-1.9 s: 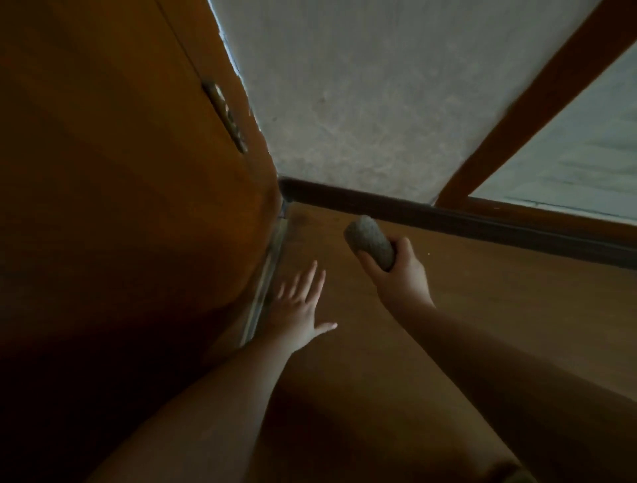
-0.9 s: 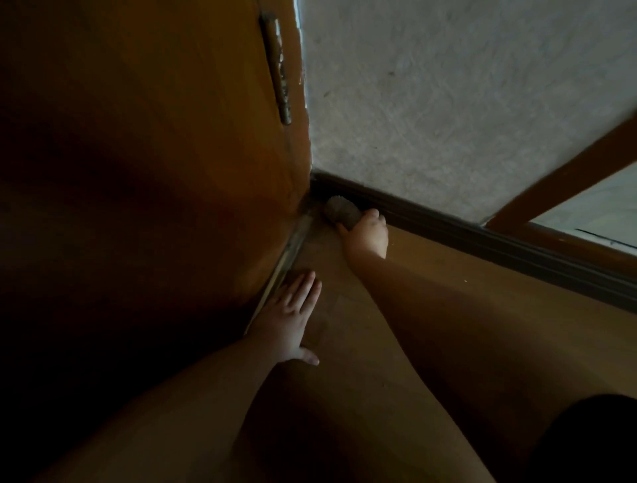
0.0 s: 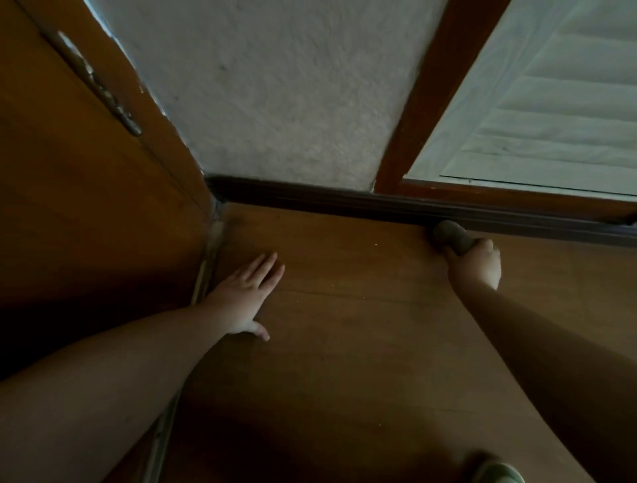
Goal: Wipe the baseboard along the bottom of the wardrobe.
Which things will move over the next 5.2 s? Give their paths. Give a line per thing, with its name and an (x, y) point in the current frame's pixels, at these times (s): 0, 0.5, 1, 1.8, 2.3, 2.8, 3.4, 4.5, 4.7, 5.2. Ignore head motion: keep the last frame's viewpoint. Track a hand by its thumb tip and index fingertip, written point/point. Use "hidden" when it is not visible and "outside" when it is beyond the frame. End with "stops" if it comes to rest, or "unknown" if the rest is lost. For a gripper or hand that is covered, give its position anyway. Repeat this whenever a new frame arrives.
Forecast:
rolled gray cloth: (453, 237) (230, 202) (249, 190) (479, 214) (279, 194) (224, 181) (438, 205) (374, 225) (426, 230) (527, 256)
left hand: (273, 334)/(283, 261) (271, 333)/(279, 267) (266, 335)/(276, 263) (271, 336)/(283, 263) (267, 336)/(282, 263) (266, 333)/(273, 272) (268, 333)/(288, 259) (352, 330)/(347, 251) (349, 329)/(346, 250) (351, 330)/(352, 252)
right hand: (443, 250)/(469, 245) (225, 214)/(250, 205) (248, 198)/(275, 195) (473, 224)/(499, 223) (269, 205)/(299, 193) (217, 185)/(249, 189) (432, 211)/(453, 213) (371, 232)/(394, 226) (424, 238)/(449, 226) (521, 262)/(549, 269)

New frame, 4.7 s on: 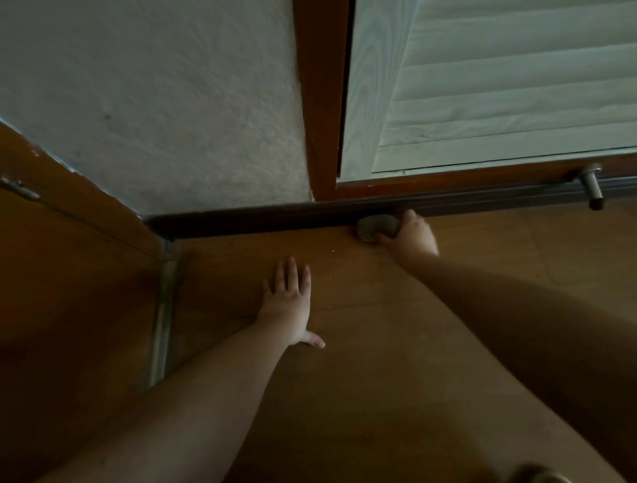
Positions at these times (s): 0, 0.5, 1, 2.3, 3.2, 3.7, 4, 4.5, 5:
rolled gray cloth: (378, 227) (482, 233) (374, 249) (470, 212) (391, 210) (507, 194) (534, 197) (560, 263) outside
left hand: (322, 343)/(305, 263) (324, 343)/(310, 264) (325, 333)/(303, 263) (377, 343)/(363, 265) (376, 343)/(363, 266) (375, 341)/(362, 266) (375, 342)/(363, 267) (365, 343)/(365, 272) (516, 277)/(464, 267)
right hand: (377, 236)/(400, 219) (476, 241)/(505, 241) (372, 259)/(389, 244) (463, 220)/(485, 208) (390, 219)/(411, 203) (502, 199)/(519, 196) (529, 203)/(554, 205) (557, 273)/(575, 264) outside

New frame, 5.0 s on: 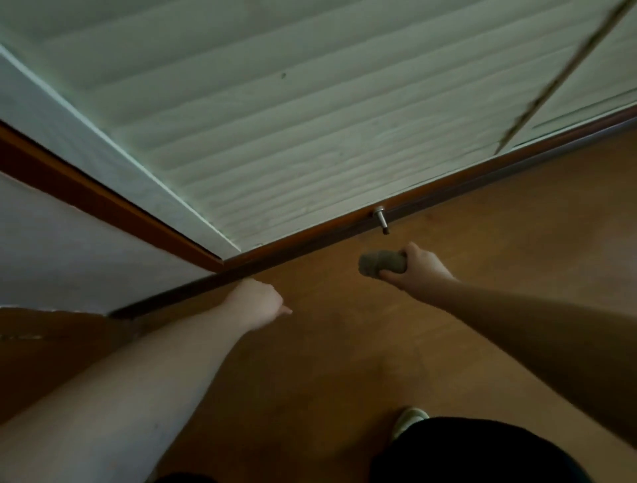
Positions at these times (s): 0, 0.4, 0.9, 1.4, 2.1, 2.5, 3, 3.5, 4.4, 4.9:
rolled gray cloth: (382, 262) (342, 254) (320, 254) (387, 230) (307, 256) (369, 234) (374, 239) (313, 245) (421, 230) (386, 231)
left hand: (288, 314)/(273, 311) (332, 324)/(317, 272) (335, 323)/(316, 272) (334, 324)/(316, 274) (335, 323)/(314, 278) (335, 324)/(316, 274) (335, 324)/(317, 273) (335, 323)/(316, 275) (367, 308)/(351, 260) (372, 307)/(360, 255)
right hand: (378, 272)/(397, 259) (341, 260)/(351, 249) (321, 260)/(328, 247) (387, 237)/(399, 227) (307, 264)/(317, 251) (365, 241)/(380, 233) (368, 244)/(382, 242) (313, 253)/(325, 240) (416, 235)/(434, 226) (384, 237)/(392, 224)

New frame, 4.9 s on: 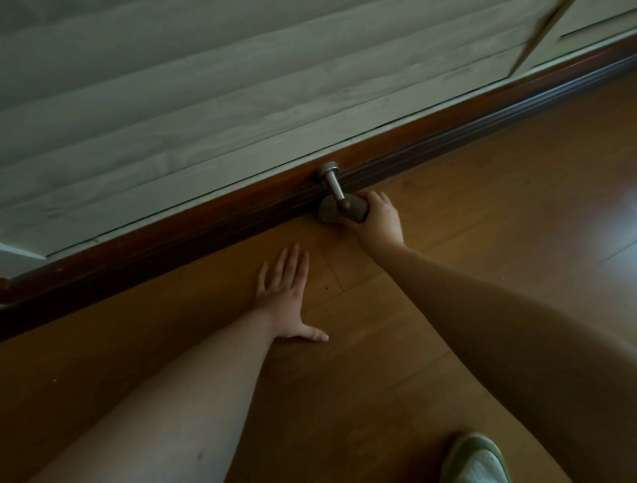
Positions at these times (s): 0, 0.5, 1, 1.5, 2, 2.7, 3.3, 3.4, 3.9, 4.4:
rolled gray cloth: (343, 207) (416, 174) (357, 191) (431, 161) (361, 174) (506, 114) (455, 184) (465, 184) outside hidden
left hand: (326, 335)/(304, 250) (327, 335)/(304, 249) (326, 333)/(303, 249) (327, 333)/(305, 248) (327, 333)/(303, 249) (327, 332)/(304, 248) (325, 328)/(308, 252) (334, 329)/(320, 263) (337, 424)/(305, 445) unknown
right hand: (340, 217)/(352, 196) (418, 183)/(427, 163) (351, 204)/(369, 184) (429, 170)/(443, 149) (359, 189)/(363, 158) (495, 128)/(516, 106) (447, 196)/(465, 164) (456, 193)/(477, 164) outside unknown

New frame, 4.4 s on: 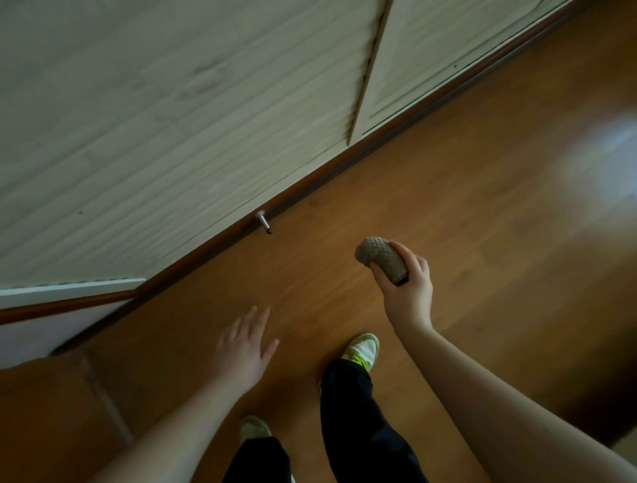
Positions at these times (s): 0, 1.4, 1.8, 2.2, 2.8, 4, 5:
rolled gray cloth: (382, 257) (444, 183) (424, 194) (397, 192) (344, 186) (404, 142) (389, 147)
left hand: (277, 336)/(265, 303) (372, 239)/(359, 212) (368, 251)/(354, 223) (363, 249)/(346, 219) (360, 238)/(329, 210) stops
right hand: (375, 265)/(390, 242) (442, 187)/(447, 177) (419, 202)/(428, 186) (393, 198)/(402, 188) (343, 192)/(349, 182) (401, 149)/(411, 139) (387, 154)/(394, 142)

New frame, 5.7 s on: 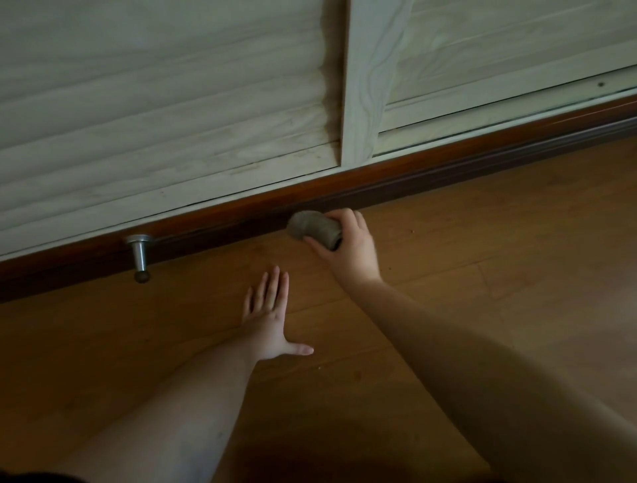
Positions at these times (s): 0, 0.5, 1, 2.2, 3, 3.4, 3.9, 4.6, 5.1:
rolled gray cloth: (315, 228) (404, 187) (476, 166) (385, 210) (496, 219) (550, 235) (581, 279) (485, 194) (526, 176)
left hand: (315, 350)/(283, 271) (314, 350)/(281, 272) (314, 351)/(281, 272) (315, 351)/(282, 271) (318, 350)/(303, 270) (389, 289)/(386, 267) (464, 266)/(466, 235) (458, 245)/(457, 213) (455, 249)/(458, 214)
right hand: (311, 240)/(329, 216) (397, 198)/(416, 181) (470, 176)/(491, 162) (384, 221)/(397, 198) (491, 225)/(516, 208) (539, 239)/(563, 230) (569, 282)/(594, 275) (480, 201)/(497, 187) (520, 186)/(533, 169)

